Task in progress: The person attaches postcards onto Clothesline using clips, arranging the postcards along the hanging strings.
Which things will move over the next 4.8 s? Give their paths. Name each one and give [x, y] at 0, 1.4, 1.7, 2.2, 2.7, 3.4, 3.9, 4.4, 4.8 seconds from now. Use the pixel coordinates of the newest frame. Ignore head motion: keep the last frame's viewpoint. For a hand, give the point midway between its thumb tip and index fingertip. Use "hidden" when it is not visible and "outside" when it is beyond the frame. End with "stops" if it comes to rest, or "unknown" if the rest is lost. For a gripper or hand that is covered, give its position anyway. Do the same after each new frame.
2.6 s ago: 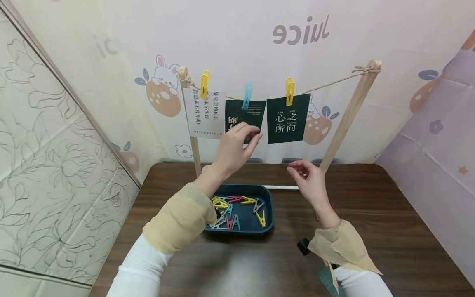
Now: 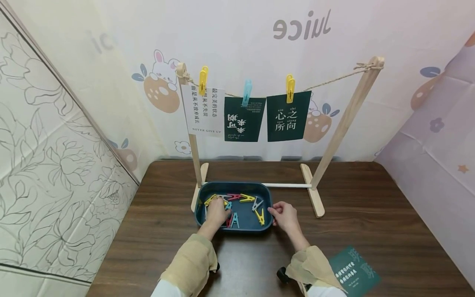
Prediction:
right hand: [278, 209] [278, 210] [278, 210] [281, 211] [299, 220] [340, 240] [369, 254] [380, 265] [375, 270]

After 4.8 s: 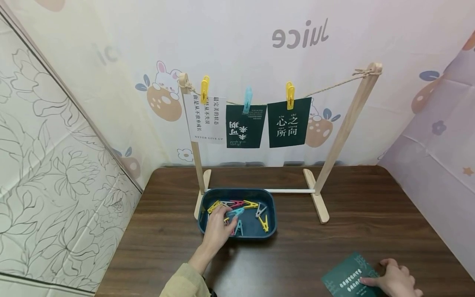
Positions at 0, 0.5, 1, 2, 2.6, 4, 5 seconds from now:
light blue clothespin: [236, 213] [237, 214] [240, 214] [244, 211] [249, 211] [262, 197] [282, 173]
green postcard with lines of small text: [353, 280] [353, 279] [349, 280] hidden [346, 249] [347, 249] [348, 217]
left hand: [242, 216] [244, 217] [246, 218] [250, 215] [255, 214] [266, 199] [290, 172]

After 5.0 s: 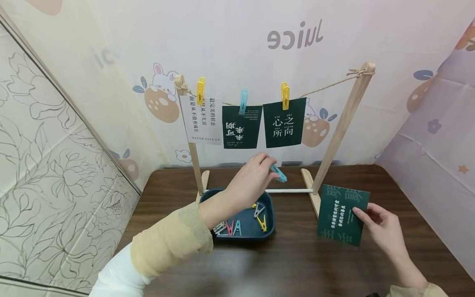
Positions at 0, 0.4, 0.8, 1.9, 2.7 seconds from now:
light blue clothespin: [278, 172] [288, 163] [298, 143] [312, 98] [321, 81]
green postcard with lines of small text: [343, 215] [342, 201] [344, 183] [339, 146] [337, 130]
left hand: [286, 171] [297, 158] [308, 137] [322, 88] [336, 67]
right hand: [366, 209] [365, 194] [366, 177] [359, 137] [357, 119]

